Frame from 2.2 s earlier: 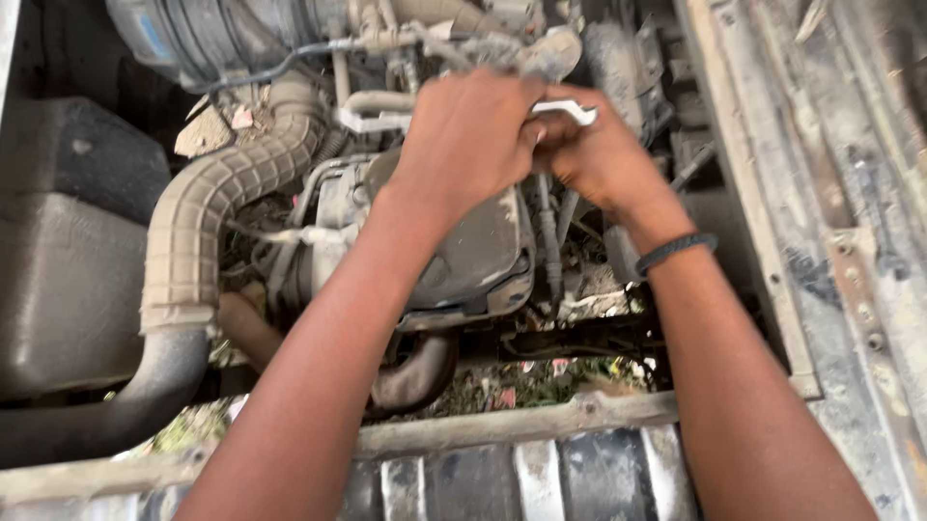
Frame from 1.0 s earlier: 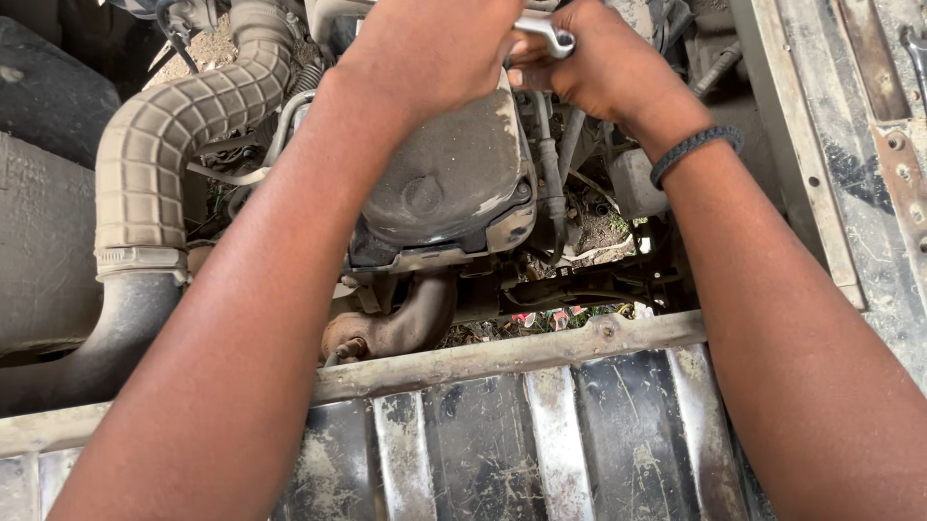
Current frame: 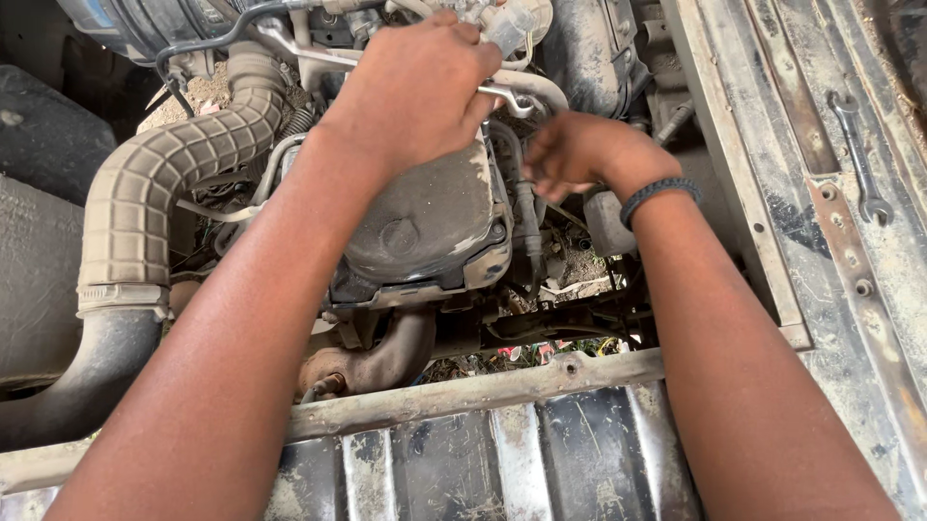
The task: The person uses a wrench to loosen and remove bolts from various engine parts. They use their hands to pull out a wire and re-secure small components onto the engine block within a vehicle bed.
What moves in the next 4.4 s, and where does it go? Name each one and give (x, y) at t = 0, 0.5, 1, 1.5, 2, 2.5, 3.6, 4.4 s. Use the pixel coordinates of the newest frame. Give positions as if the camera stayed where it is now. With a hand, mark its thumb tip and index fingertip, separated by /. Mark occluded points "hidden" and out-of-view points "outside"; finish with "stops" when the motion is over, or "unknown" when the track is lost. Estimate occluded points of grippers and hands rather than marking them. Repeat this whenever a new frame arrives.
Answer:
silver double-ended ring wrench: (397, 68) (406, 73) (418, 91) (407, 83) (412, 89) (410, 94) (419, 87) (424, 92)
left hand: (478, 90)/(468, 75) (493, 97)/(469, 75) (497, 112)/(466, 96) (489, 105)/(466, 86) (513, 109)/(490, 77) (490, 103)/(479, 89) (475, 92)/(469, 87) (471, 97)/(488, 93)
right hand: (537, 175)/(524, 171) (536, 172)/(563, 178) (558, 168)/(555, 172) (571, 164)/(578, 165) (572, 128)/(567, 125) (585, 123)/(561, 115) (571, 108)/(556, 117) (533, 93)/(536, 127)

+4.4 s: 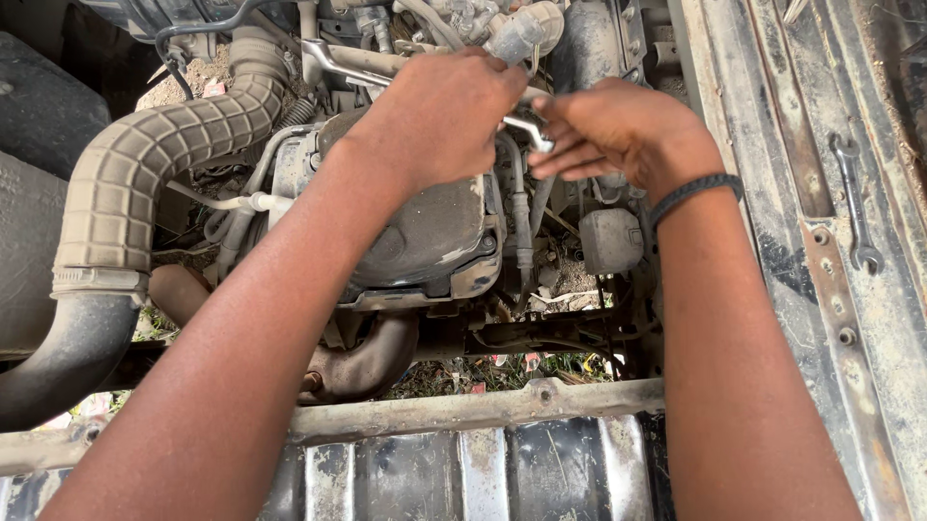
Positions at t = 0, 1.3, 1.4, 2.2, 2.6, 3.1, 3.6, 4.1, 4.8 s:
silver double-ended ring wrench: (427, 95) (433, 89) (432, 83) (419, 85) (418, 78) (434, 83) (428, 79) (413, 63) (462, 53)
left hand: (476, 105)/(495, 102) (513, 116)/(496, 98) (509, 117)/(481, 97) (505, 114)/(508, 81) (524, 112)/(488, 75) (520, 124)/(517, 96) (500, 90)/(502, 67) (527, 30)/(494, 7) (450, 20)/(437, 35)
right hand: (542, 106)/(542, 141) (529, 115)/(504, 128) (526, 121)/(502, 128) (532, 169)/(540, 114) (537, 174)/(527, 136) (531, 169)/(512, 166) (518, 154)/(508, 160) (514, 141)/(496, 137) (556, 123)/(543, 96)

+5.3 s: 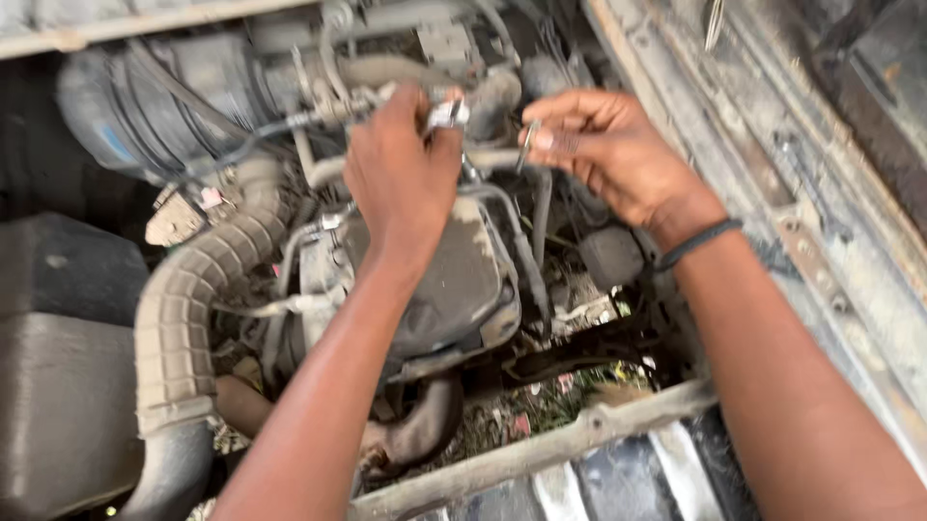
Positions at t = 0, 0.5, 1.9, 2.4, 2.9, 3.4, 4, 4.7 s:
silver double-ended ring wrench: (435, 145) (385, 172) (241, 402) (234, 409) (229, 397) (253, 392) (133, 438) (155, 336)
small metal bolt: (524, 149) outside hidden hidden hidden hidden hidden hidden
left hand: (442, 122)/(426, 128) (449, 141)/(431, 137) (272, 343)/(275, 307) (286, 350)/(287, 332) (296, 356)/(296, 340) (307, 363)/(291, 333) (259, 372)/(197, 321) (295, 350)/(290, 338)
right hand: (542, 136)/(531, 116) outside (455, 203)/(456, 197) (396, 263)/(396, 254) (364, 293)/(366, 287) (316, 353)/(302, 329) (317, 359)/(290, 343) (320, 348)/(293, 321)

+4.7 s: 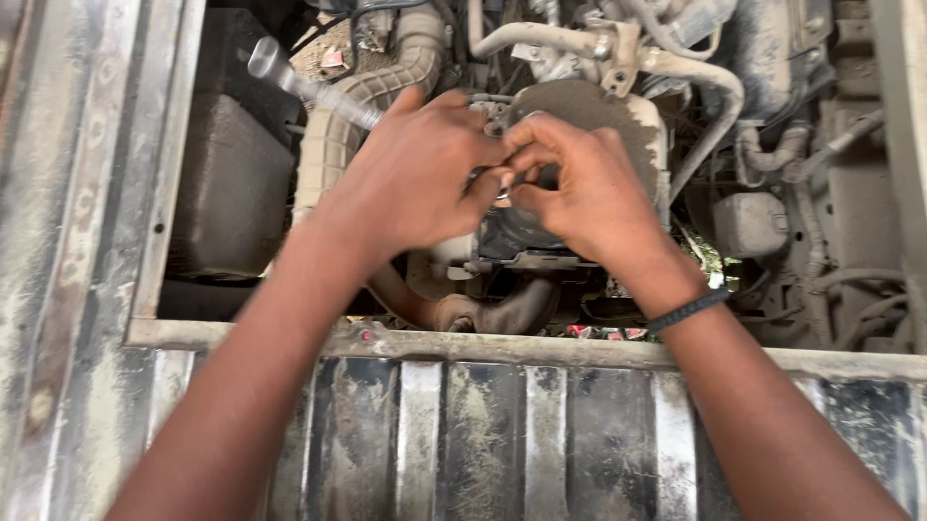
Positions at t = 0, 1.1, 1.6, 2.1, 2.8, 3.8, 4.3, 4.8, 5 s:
silver double-ended ring wrench: (384, 127) (394, 126) (384, 126) (374, 131) (402, 215) (396, 248) (475, 55) (437, 79) (431, 86)
left hand: (488, 180)/(481, 171) (385, 132)/(357, 107) (383, 132)/(345, 110) (386, 168)/(336, 164) (378, 233)/(358, 274) (517, 180)/(489, 187) (474, 192)/(478, 183) (485, 180)/(487, 186) (493, 197)/(478, 187)
right hand: (506, 187)/(498, 151) (508, 193)/(490, 156) (491, 196)/(493, 157) (496, 168)/(486, 133) (515, 189)/(486, 160) (513, 198)/(504, 145) (511, 205)/(512, 175) (511, 206)/(518, 169) (507, 212)/(516, 168)

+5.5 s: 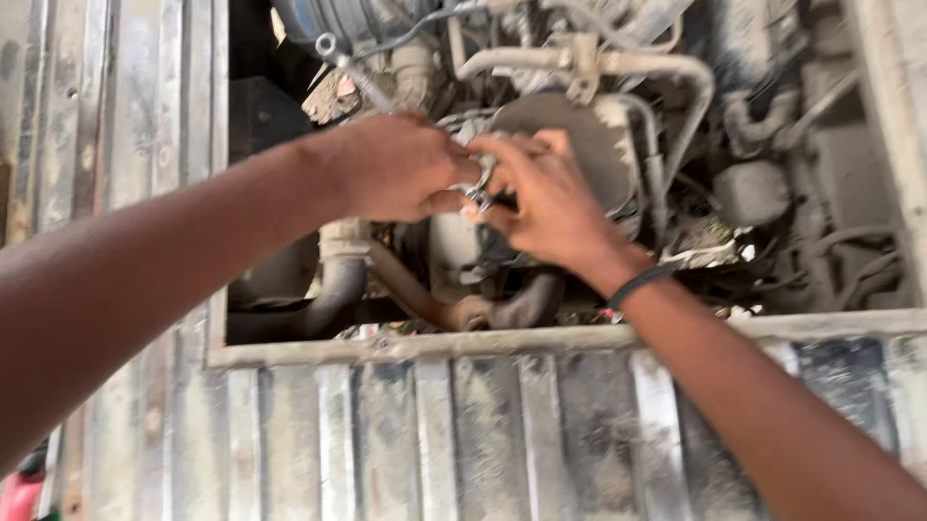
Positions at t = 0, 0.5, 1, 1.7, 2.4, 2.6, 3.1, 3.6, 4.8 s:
silver double-ended ring wrench: (403, 123) (398, 160) (397, 276) (421, 93) (374, 161) (369, 228) (392, 269) (437, 93) (394, 126)
left hand: (462, 209)/(452, 191) (472, 222)/(442, 176) (472, 213)/(448, 229) (453, 191)/(461, 188) (466, 209)/(459, 173) (455, 209)/(455, 175) (465, 186)/(455, 201) (460, 191)/(462, 184) (464, 212)/(450, 177)
right hand: (481, 217)/(477, 147) (489, 212)/(468, 140) (489, 208)/(463, 157) (492, 213)/(493, 138) (488, 208)/(478, 172) (482, 203)/(475, 181) (488, 206)/(483, 196) (482, 215)/(473, 192) (488, 215)/(490, 198)

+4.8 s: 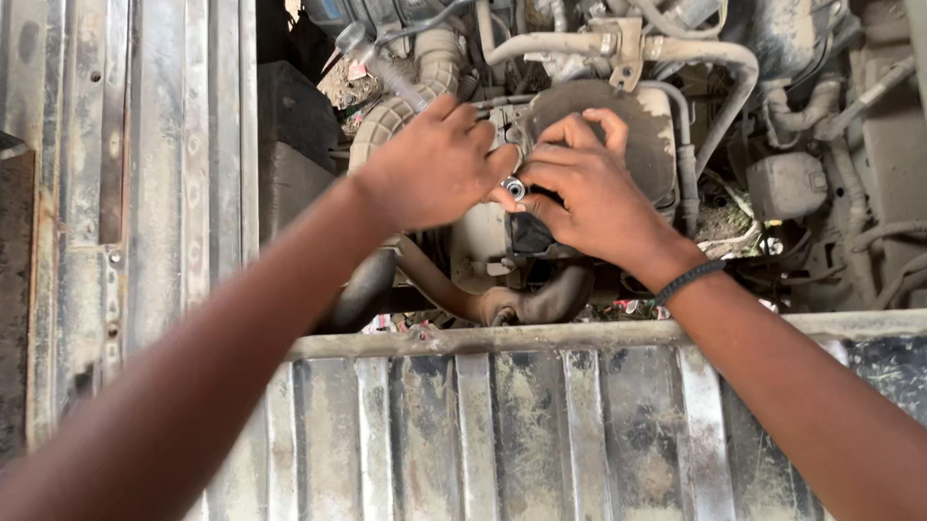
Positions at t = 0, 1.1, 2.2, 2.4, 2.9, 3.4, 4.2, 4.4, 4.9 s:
silver double-ended ring wrench: (433, 116) (416, 238) (536, 289) (554, 299) (522, 307) (526, 305) (530, 280) (585, 274) (621, 236)
left hand: (504, 207)/(490, 170) (395, 256)/(367, 261) (601, 389)/(527, 320) (635, 369)/(563, 306) (525, 184)/(531, 180) (527, 185)/(533, 188) (514, 181)/(530, 171) (495, 208)/(523, 209) (533, 187)/(531, 195)
right hand: (528, 211)/(530, 193) (527, 216)/(526, 200) (537, 206)/(516, 188) (549, 198)/(514, 188) (528, 200)/(516, 134) (533, 208)/(514, 138) (527, 320)/(550, 299) (569, 285)/(620, 306) (628, 252)/(678, 280)

